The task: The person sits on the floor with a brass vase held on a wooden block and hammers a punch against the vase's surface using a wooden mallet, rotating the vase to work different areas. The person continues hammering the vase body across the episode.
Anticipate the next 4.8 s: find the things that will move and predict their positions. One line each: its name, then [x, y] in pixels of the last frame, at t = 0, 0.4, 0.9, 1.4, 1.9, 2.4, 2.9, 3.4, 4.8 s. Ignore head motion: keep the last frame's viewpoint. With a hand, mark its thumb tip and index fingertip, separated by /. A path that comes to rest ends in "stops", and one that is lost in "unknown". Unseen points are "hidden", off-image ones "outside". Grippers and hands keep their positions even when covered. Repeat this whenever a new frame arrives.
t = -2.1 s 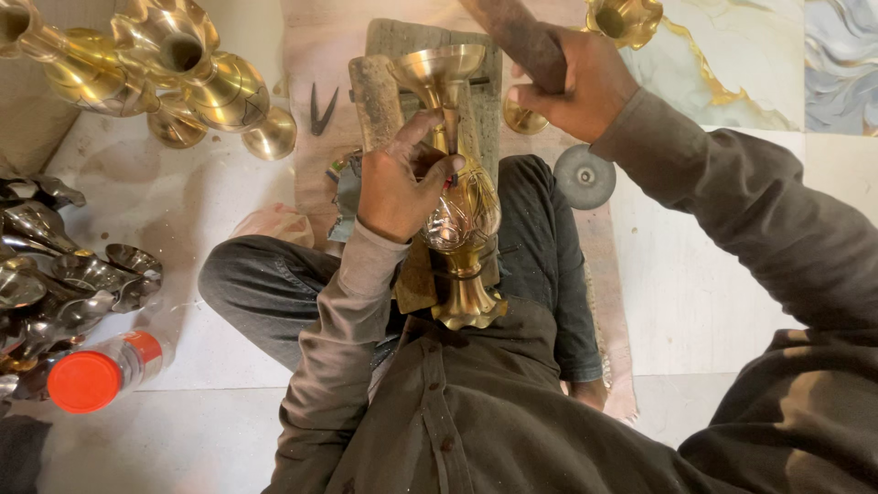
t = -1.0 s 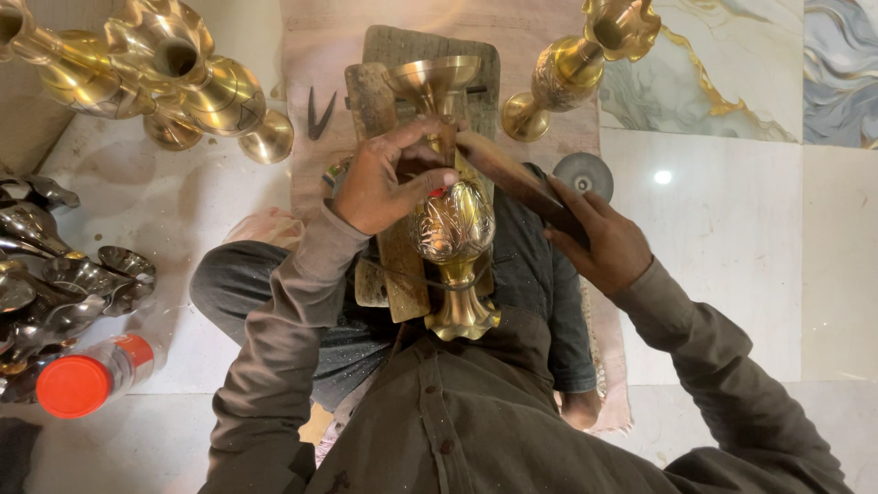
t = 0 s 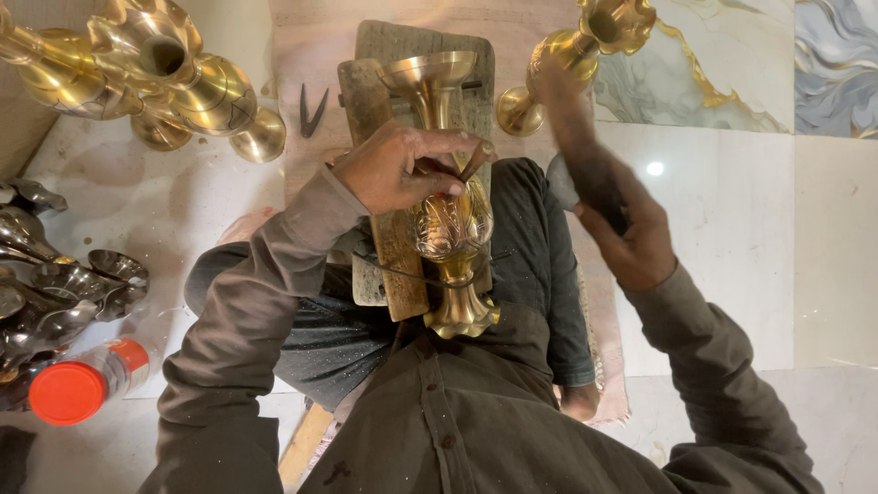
wooden mallet stick: [579, 141] [577, 151] [544, 148] [541, 143] [538, 145] [516, 196] [523, 173] [515, 76] [532, 123]
small metal punch: [473, 163] [475, 163] [476, 164] [477, 162] [477, 160] [393, 133] [420, 162] [416, 156] [442, 157]
left hand: [460, 192]/[480, 149] [460, 192]/[481, 144] [458, 188]/[484, 148] [459, 187]/[481, 144] [460, 187]/[483, 141] [401, 163]/[393, 115] [438, 179]/[422, 140] [432, 177]/[408, 131] [451, 190]/[441, 139]
right hand: [580, 211]/[597, 151] [583, 198]/[578, 149] [594, 196]/[586, 142] [594, 196]/[583, 140] [581, 196]/[577, 137] [548, 248]/[543, 191] [574, 209]/[554, 163] [582, 123]/[556, 55] [589, 156]/[566, 102]

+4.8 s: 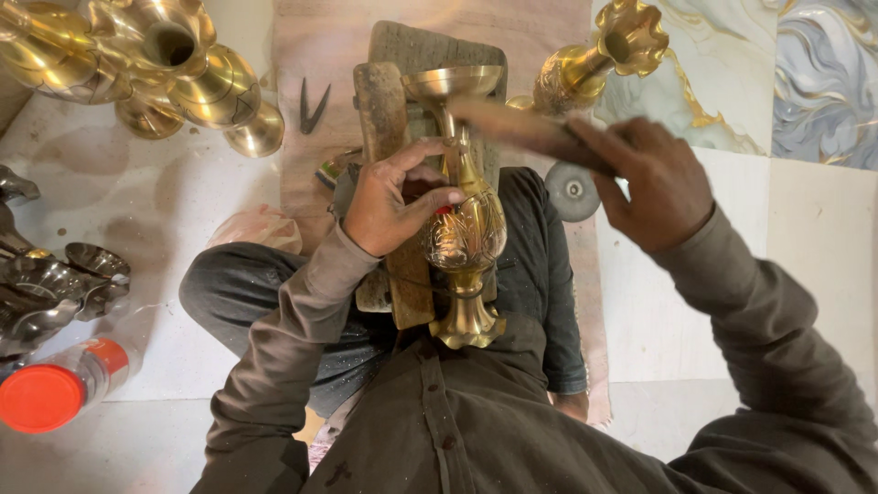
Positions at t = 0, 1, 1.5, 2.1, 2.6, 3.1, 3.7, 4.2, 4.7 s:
wooden mallet stick: [542, 136] [524, 91] [509, 117] [583, 79] [565, 107] [535, 134] [598, 86] [582, 126] [547, 142]
left hand: [458, 198]/[451, 146] [451, 195]/[449, 144] [455, 192]/[455, 144] [455, 191]/[460, 145] [456, 195]/[460, 143] [454, 194]/[461, 154] [455, 195]/[465, 152] [455, 194]/[470, 147] [456, 197]/[477, 149]
right hand: [595, 171]/[578, 118] [564, 139]/[542, 67] [582, 131]/[543, 92] [581, 144]/[605, 67] [591, 153]/[579, 87] [602, 147]/[569, 112] [599, 161]/[619, 87] [605, 160]/[591, 113] [612, 148]/[582, 111]

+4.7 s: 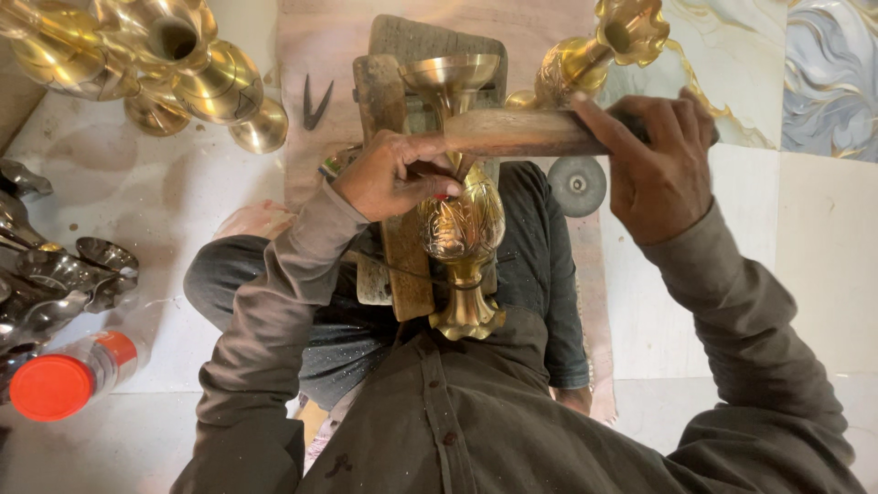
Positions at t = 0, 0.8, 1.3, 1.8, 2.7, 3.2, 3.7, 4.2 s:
wooden mallet stick: [546, 133] [617, 79] [588, 121] [543, 136] [619, 90] [543, 149] [541, 219] [583, 198]
small metal punch: [465, 166] [470, 161] [471, 161] [468, 167] [464, 159] [455, 151] [494, 188] [495, 191]
left hand: [457, 190]/[477, 142] [460, 189]/[481, 141] [457, 190]/[481, 146] [459, 189]/[482, 145] [452, 186]/[475, 139] [456, 181]/[471, 138] [474, 209]/[509, 172] [466, 208]/[507, 173]
right hand: [612, 138]/[580, 101] [599, 155]/[630, 76] [610, 159]/[589, 113] [618, 151]/[580, 113] [597, 149]/[623, 102] [586, 202]/[581, 145] [566, 262]/[561, 211] [617, 241]/[627, 192]

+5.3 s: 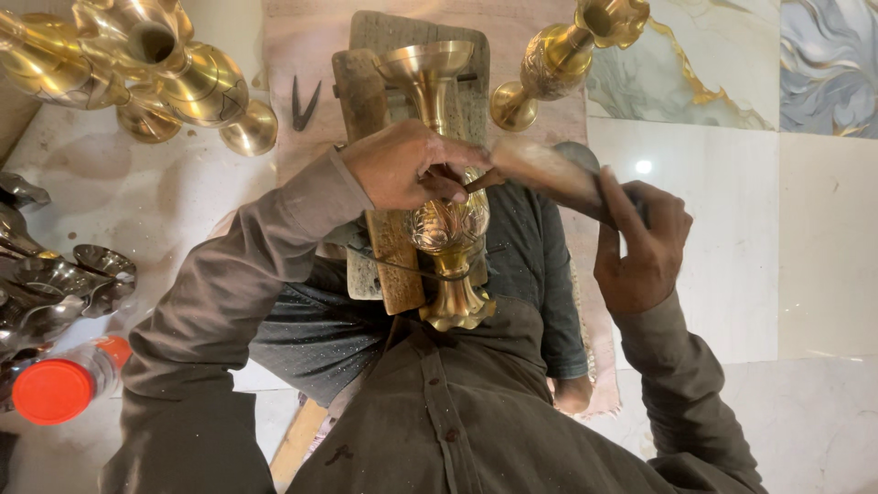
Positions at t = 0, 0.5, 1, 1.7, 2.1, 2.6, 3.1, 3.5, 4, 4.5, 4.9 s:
wooden mallet stick: [562, 180] [569, 175] [563, 176] [589, 152] [539, 164] [536, 191] [511, 216] [530, 199] [494, 231] [516, 218] [515, 218]
small metal punch: [483, 181] [485, 180] [484, 179] [468, 167] [464, 173] [419, 110] [440, 132] [395, 118] [327, 202] [375, 233] [439, 194]
left hand: [455, 196]/[493, 157] [456, 194]/[495, 157] [456, 193]/[495, 154] [449, 193]/[475, 154] [446, 191]/[474, 156] [422, 137]/[431, 81] [441, 167]/[453, 119] [407, 142]/[402, 94] [343, 203]/[328, 191] [394, 239]/[378, 215] [451, 210]/[445, 171]
right hand: [609, 223]/[602, 181] [609, 222]/[613, 172] [601, 228]/[606, 178] [584, 207]/[605, 157] [602, 201]/[586, 153] [563, 238]/[561, 186] [525, 264]/[532, 215] [532, 255]/[547, 203] [491, 276]/[505, 229] [515, 266]/[536, 218] [540, 269]/[547, 220]

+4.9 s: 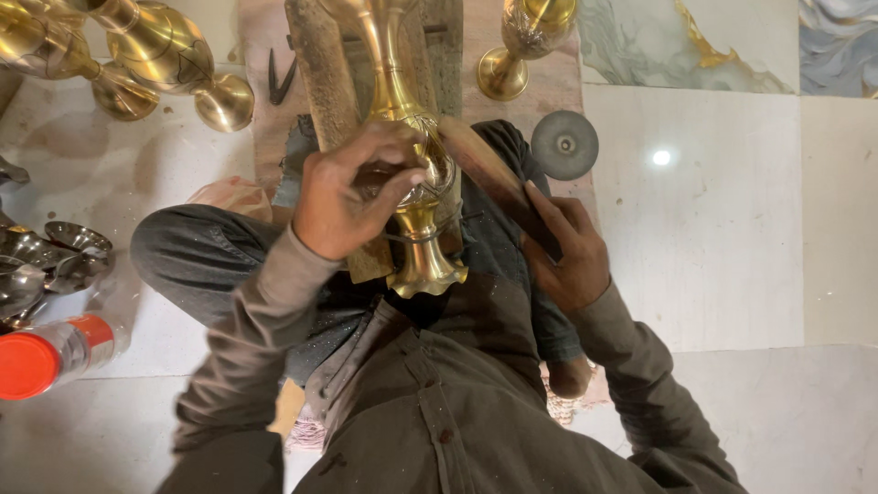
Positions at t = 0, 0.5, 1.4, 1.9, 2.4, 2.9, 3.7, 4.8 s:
wooden mallet stick: [498, 185] [506, 187] [618, 156] [621, 150] [583, 175] [536, 171] [615, 179] [604, 171]
small metal punch: [407, 154] [456, 154] [462, 163] [464, 165] [468, 165] [465, 167] [470, 168] [474, 164]
engraved brass vase: [418, 165] [410, 179] [410, 185] stops
left hand: [421, 172]/[412, 128] [435, 180]/[467, 135] [436, 189]/[477, 142] [424, 175]/[474, 145] [434, 180]/[476, 139] [439, 180]/[478, 138] [438, 186]/[483, 143] [441, 181]/[486, 139]
right hand: [527, 241]/[531, 185] [535, 234]/[533, 183] [576, 211]/[617, 165] [571, 213]/[612, 162] [561, 213]/[584, 181] [571, 218]/[573, 178] [560, 217]/[587, 191] [558, 212]/[582, 180]

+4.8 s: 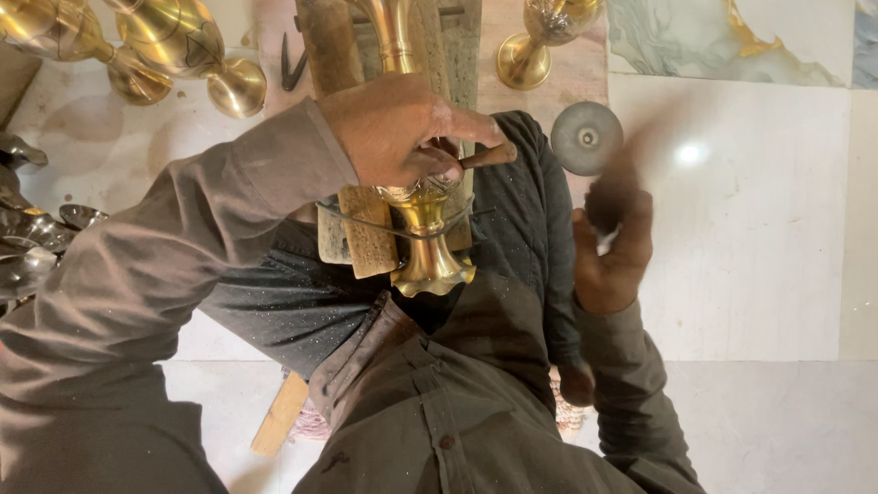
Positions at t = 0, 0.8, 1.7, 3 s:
wooden mallet stick: [628, 167] [562, 164] [702, 146] [564, 160]
right hand: [577, 210]/[604, 177] [586, 225]/[599, 180] [597, 210]/[657, 164] [587, 219]/[599, 166]

